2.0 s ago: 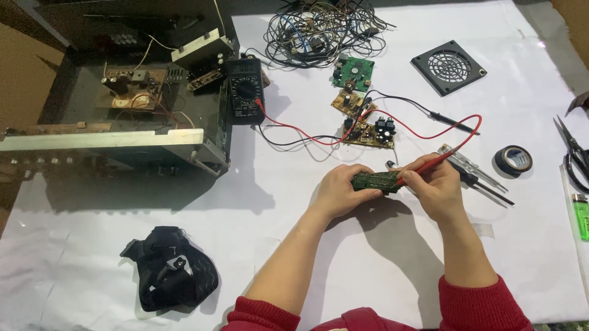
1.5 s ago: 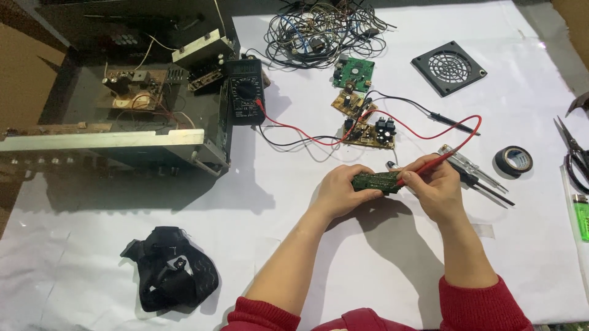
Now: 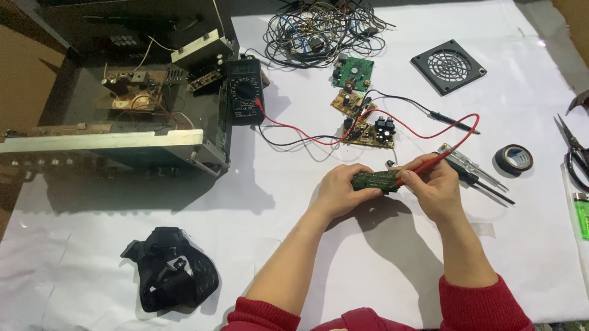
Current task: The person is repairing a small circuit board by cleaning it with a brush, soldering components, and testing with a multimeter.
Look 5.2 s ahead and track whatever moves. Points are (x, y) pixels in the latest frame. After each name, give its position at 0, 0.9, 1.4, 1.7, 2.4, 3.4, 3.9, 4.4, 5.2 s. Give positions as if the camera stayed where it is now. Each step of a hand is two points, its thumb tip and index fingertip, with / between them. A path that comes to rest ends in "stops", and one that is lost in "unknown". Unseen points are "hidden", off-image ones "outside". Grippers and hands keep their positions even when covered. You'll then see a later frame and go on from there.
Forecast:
red multimeter probe: (421, 167) (420, 168) (420, 168) (420, 168) (420, 168) (419, 169) (418, 168) (416, 169) (408, 171)
right hand: (397, 172)/(405, 169) (396, 172)/(403, 168) (397, 173)/(404, 168) (397, 173)/(404, 169) (397, 172)/(404, 169) (397, 173)/(404, 169) (397, 174)/(403, 170) (394, 172)/(404, 169) (384, 175)/(393, 171)

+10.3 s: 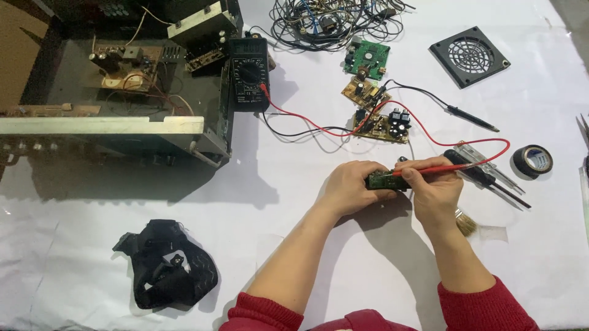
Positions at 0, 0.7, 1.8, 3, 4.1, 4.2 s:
red multimeter probe: (424, 170) (414, 177) (417, 175) (418, 176) (428, 173) (428, 173)
right hand: (403, 169)/(413, 169) (390, 176)/(405, 176) (394, 172)/(405, 173) (393, 171)/(405, 175) (404, 167)/(420, 170) (404, 167)/(419, 171)

